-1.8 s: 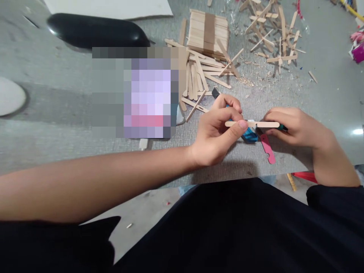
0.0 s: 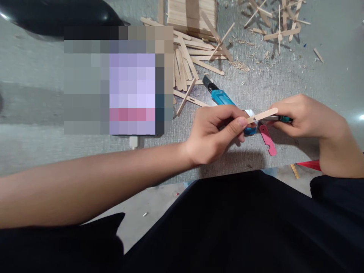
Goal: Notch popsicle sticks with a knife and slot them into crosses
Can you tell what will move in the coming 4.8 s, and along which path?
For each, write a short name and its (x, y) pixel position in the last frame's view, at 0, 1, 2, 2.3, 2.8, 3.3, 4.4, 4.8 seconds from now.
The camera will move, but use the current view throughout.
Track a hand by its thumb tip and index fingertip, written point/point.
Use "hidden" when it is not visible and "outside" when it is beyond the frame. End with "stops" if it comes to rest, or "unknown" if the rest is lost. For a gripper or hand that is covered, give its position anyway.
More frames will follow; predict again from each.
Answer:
notched wooden popsicle stick: (255, 118) (252, 135) (255, 108) (252, 107) (253, 110) (253, 114) (246, 115) (245, 113)
green-handled needle-nose pliers: (277, 118) (273, 129) (273, 103) (276, 110) (276, 108) (274, 111) (271, 118) (271, 117)
left hand: (258, 120)/(246, 135) (266, 134)/(250, 129) (250, 108)/(240, 119) (245, 102)/(237, 116) (248, 105)/(238, 118) (249, 112)/(240, 120) (257, 113)/(230, 125) (258, 109)/(229, 123)
right hand: (269, 126)/(269, 128) (262, 138)/(261, 141) (264, 106)/(259, 104) (265, 112)/(261, 113) (265, 112)/(259, 114) unknown

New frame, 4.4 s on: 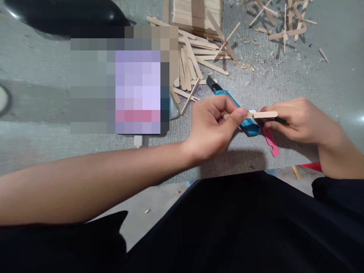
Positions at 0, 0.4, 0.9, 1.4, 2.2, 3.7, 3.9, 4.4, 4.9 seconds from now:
notched wooden popsicle stick: (251, 115) (250, 113) (251, 117) (257, 127) (260, 108) (259, 117) (258, 121) (255, 122) (254, 123)
green-handled needle-nose pliers: (276, 119) (275, 118) (273, 122) (276, 124) (297, 81) (273, 111) (274, 116) (274, 120) (275, 123)
left hand: (263, 114)/(234, 125) (263, 110)/(233, 124) (267, 115)/(236, 126) (272, 121)/(248, 132) (269, 112)/(243, 123) (264, 111)/(247, 126) (262, 115)/(248, 127) (256, 119)/(243, 130) (255, 119)/(243, 132)
right hand: (264, 124)/(258, 125) (265, 122)/(256, 119) (263, 123)/(269, 128) (264, 127)/(267, 129) (282, 80)/(278, 87) (269, 117)/(264, 115) (270, 121)/(266, 120) (269, 126)/(266, 128) (271, 128)/(273, 132)

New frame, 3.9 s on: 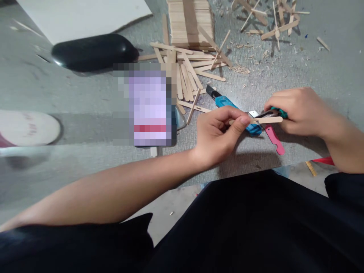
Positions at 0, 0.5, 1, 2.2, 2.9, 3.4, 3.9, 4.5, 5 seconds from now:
notched wooden popsicle stick: (256, 121) (253, 122) (252, 123) (257, 115) (258, 119) (255, 125) (254, 127) (254, 125) (259, 128)
green-handled needle-nose pliers: (276, 113) (275, 117) (277, 120) (273, 105) (275, 111) hidden hidden (279, 125) (275, 117)
left hand: (257, 115)/(248, 128) (253, 119)/(243, 131) (252, 119)/(243, 133) (258, 112)/(246, 125) (262, 118)/(247, 130) (263, 126)/(245, 136) (253, 124)/(243, 136) (254, 121)/(242, 135) (264, 124)/(248, 139)
right hand: (272, 118)/(268, 118) (271, 124)/(269, 126) (273, 126)/(277, 129) (269, 108)/(264, 107) (271, 116)/(265, 116) unknown

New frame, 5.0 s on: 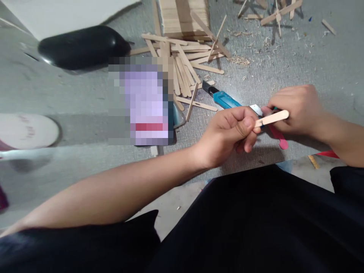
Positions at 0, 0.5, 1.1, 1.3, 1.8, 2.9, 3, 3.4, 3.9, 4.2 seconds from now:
notched wooden popsicle stick: (262, 122) (252, 113) (259, 104) (261, 94) (267, 103) (253, 125) (251, 124) (250, 121) (245, 116) (239, 110)
green-handled needle-nose pliers: (277, 111) (307, 93) (280, 104) (279, 99) (277, 97) (270, 109) stops
left hand: (267, 117)/(251, 134) (270, 123)/(246, 135) (265, 104)/(250, 117) (265, 90)/(250, 104) (266, 110)/(255, 119) (252, 131)/(244, 134) (252, 128)/(243, 133) (251, 124)/(240, 130) (249, 121)/(238, 127) (243, 116)/(234, 123)
right hand: (263, 111)/(275, 117) (282, 85)/(287, 104) (271, 105)/(268, 107) (273, 103)/(270, 105) (271, 102)/(268, 103) (265, 112)/(262, 112) (265, 113)/(263, 112) (264, 113)/(264, 115) (265, 114)/(266, 116) (269, 114)/(270, 115)

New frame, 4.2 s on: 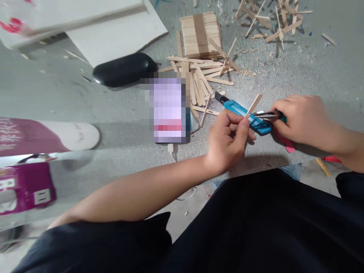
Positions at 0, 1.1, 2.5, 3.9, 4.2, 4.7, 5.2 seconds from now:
left hand: (251, 121)/(243, 127) (253, 125)/(254, 128) (258, 120)/(249, 128) (255, 122)/(251, 114) (255, 121)/(251, 112) (251, 118)/(245, 108) (255, 127)/(254, 114)
right hand: (274, 119)/(275, 120) (276, 114)/(278, 117) (276, 113)/(275, 117) (275, 112)/(275, 116) (271, 113)/(273, 113) (269, 107)/(272, 107) (270, 117)/(269, 118)

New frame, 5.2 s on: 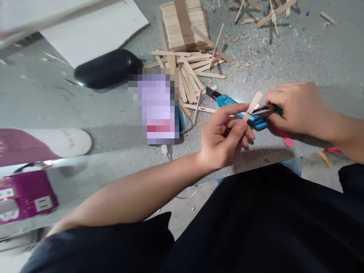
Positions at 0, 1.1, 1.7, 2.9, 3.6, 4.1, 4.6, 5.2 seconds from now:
notched wooden popsicle stick: (247, 116) (246, 115) (247, 114) (235, 105) (236, 106) (247, 118) (247, 118) (243, 114)
pink-handled folding knife: (274, 129) (274, 129) (274, 129) (278, 126) (268, 101) (257, 115) (256, 115) (250, 116)
green-handled needle-nose pliers: (272, 108) (273, 110) (273, 108) (279, 77) stops
left hand: (249, 123)/(248, 108) (249, 122)/(245, 104) (247, 122)/(248, 105) (238, 103)/(241, 115) (238, 103)/(244, 117) (251, 122)/(250, 132) (252, 123)/(250, 132) (251, 120)/(250, 131)
right hand: (267, 110)/(266, 112) (270, 112)/(272, 116) (268, 112)/(272, 113) (277, 118)/(269, 112) (274, 102)/(274, 105) (265, 114)/(266, 118) (264, 114)/(267, 115) (266, 115)/(267, 120)

